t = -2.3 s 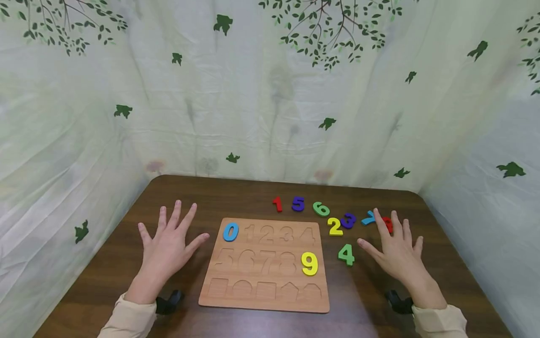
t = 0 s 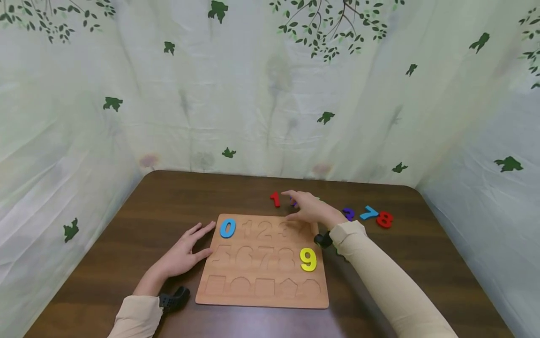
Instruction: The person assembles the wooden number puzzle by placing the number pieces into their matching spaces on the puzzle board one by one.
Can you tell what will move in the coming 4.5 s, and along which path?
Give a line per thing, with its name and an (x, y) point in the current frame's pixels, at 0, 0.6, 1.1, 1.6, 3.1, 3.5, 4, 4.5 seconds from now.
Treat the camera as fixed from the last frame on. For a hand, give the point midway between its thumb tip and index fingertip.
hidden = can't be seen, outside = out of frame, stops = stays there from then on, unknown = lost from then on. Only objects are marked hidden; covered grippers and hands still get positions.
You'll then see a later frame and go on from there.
red number 1 piece: (276, 199) (276, 199) (276, 199) (276, 199) (271, 201) (265, 203) (255, 209) (246, 218)
right hand: (275, 206) (265, 207) (265, 204) (266, 202) (262, 203) (256, 205) (247, 213) (238, 221)

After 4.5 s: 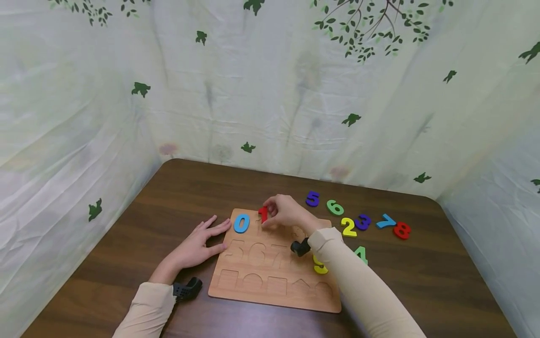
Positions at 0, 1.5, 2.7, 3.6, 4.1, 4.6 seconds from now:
right hand: (255, 217) (253, 226) (252, 226) (252, 227) (262, 222) (285, 212)

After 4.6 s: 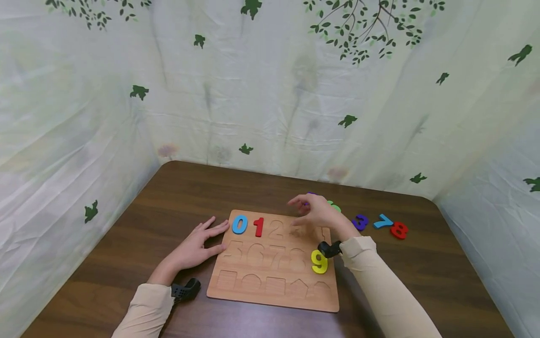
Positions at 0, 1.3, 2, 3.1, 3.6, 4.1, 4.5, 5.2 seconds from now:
yellow number 2 piece: (346, 228) (346, 228) (345, 227) (344, 225) (340, 222) (333, 219) (326, 222) (316, 222)
right hand: (283, 214) (330, 217) (336, 226) (336, 226) (331, 222) (324, 221) (318, 223) (307, 223)

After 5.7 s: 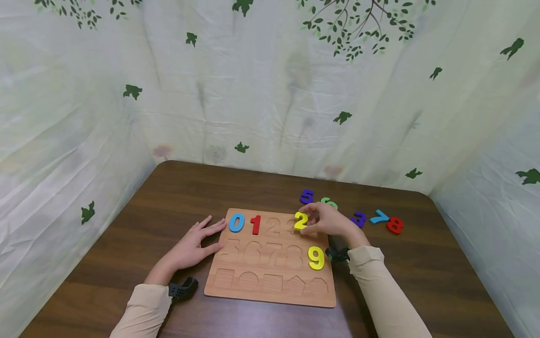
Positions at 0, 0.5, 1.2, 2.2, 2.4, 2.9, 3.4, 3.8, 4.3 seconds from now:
yellow number 2 piece: (300, 221) (286, 224) (273, 226) stops
right hand: (292, 222) (277, 225) (265, 227) (264, 228) (264, 228) (265, 225) (283, 213) (307, 208) (330, 208)

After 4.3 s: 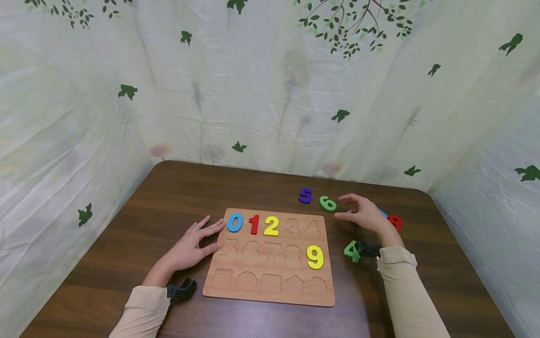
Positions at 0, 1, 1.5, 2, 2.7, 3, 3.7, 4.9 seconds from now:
purple number 3 piece: (357, 218) (357, 218) (357, 218) (357, 217) (356, 218) (356, 218) (349, 215) (306, 220)
right hand: (328, 207) (349, 215) (349, 218) (348, 219) (347, 218) (347, 218) (340, 216) (297, 220)

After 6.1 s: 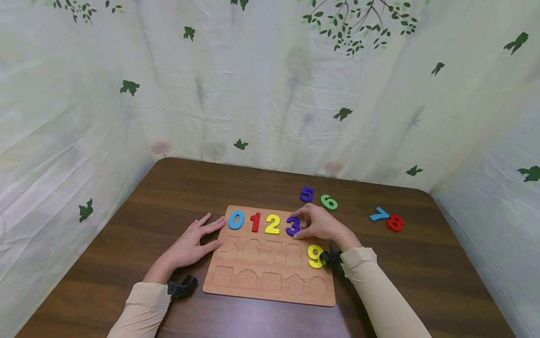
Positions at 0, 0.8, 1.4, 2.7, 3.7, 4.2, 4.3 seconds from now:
right hand: (285, 226) (284, 225) (295, 220) (341, 239) (345, 248) (342, 245) (340, 243)

